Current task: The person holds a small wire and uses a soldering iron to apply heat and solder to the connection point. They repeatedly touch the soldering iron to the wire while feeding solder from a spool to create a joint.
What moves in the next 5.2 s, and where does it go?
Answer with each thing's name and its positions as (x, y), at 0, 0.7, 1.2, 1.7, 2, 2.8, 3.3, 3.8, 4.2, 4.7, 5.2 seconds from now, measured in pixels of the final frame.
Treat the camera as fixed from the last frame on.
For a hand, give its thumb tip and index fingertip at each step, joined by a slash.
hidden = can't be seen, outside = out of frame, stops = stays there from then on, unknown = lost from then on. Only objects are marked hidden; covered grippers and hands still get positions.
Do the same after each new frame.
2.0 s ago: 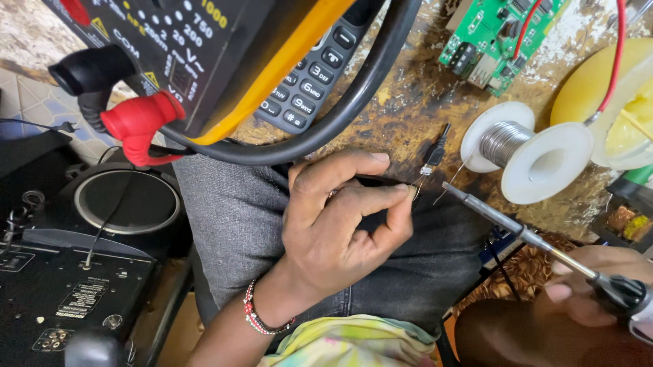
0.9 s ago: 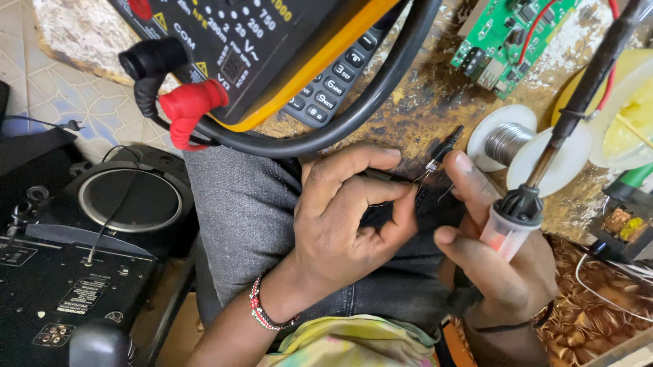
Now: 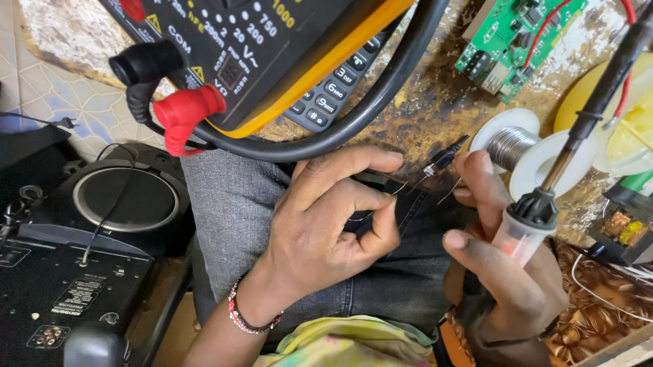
soldering iron: (555, 170) (636, 339) (603, 283) (555, 268) (541, 256) (545, 249) (545, 248) (550, 253) (549, 252) (545, 249) (554, 253)
left hand: (383, 192)/(384, 206) (381, 194)/(383, 204) (388, 188)/(392, 198) stops
right hand: (454, 252)/(447, 240) (528, 342)/(523, 281) (636, 316)/(588, 322) (628, 347)/(602, 280) (633, 342)/(611, 276) (621, 293)/(615, 261) (637, 316)/(597, 264) (610, 285)/(601, 279) (622, 309)/(595, 281) (645, 321)/(584, 275) (636, 329)/(580, 295)

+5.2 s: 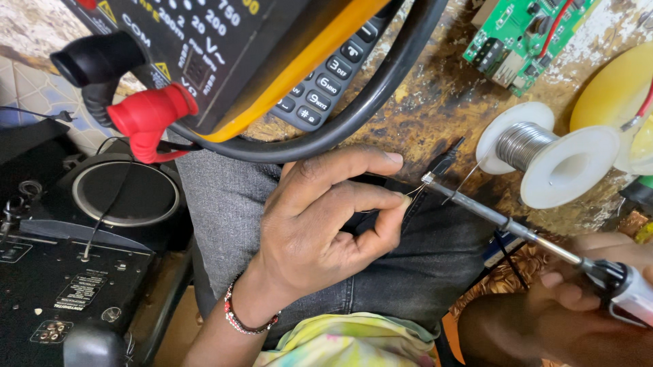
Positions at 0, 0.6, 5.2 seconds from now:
left hand: (392, 190)/(396, 202) (390, 192)/(395, 202) (405, 256)/(397, 243)
right hand: (650, 336)/(589, 297) outside/(625, 266) unknown

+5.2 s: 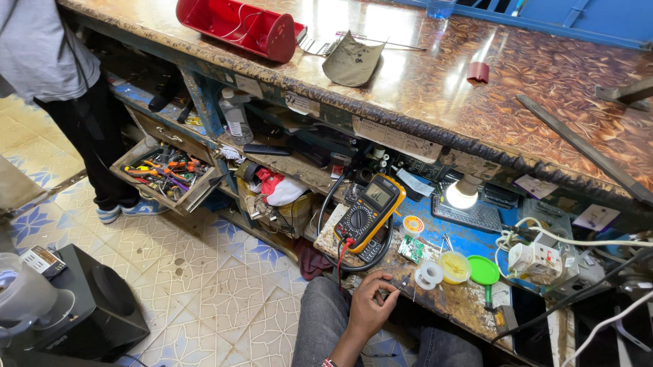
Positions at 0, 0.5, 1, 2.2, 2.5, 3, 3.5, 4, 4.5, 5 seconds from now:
left hand: (396, 291)/(394, 292) (396, 291)/(394, 293) (400, 293)/(400, 294) (401, 294)/(400, 292) (401, 288)/(400, 286) (400, 295)/(394, 281) (394, 290)/(390, 272) stops

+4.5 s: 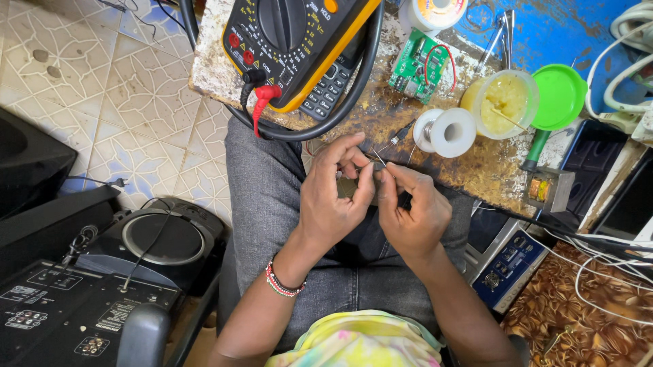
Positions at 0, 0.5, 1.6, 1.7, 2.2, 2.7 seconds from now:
small black audio plug: (402, 134) (402, 134) (402, 134) (402, 134) (397, 138) (447, 249)
short thin copper wire: (380, 158) (377, 156) (481, 159) (485, 153) hidden hidden
small silver component with wire leads: (339, 173) (339, 174) (329, 178) (322, 188) (335, 203) hidden
left hand: (367, 162)/(358, 132) (365, 160)/(362, 137) (359, 158)/(357, 146) (349, 171)/(346, 155) (342, 209)/(339, 177) (383, 151)/(404, 122)
right hand: (389, 171)/(392, 162) (387, 169)/(385, 161) (494, 169)/(494, 161) (489, 169)/(496, 156) (413, 154)/(395, 122) (443, 249)/(452, 241)

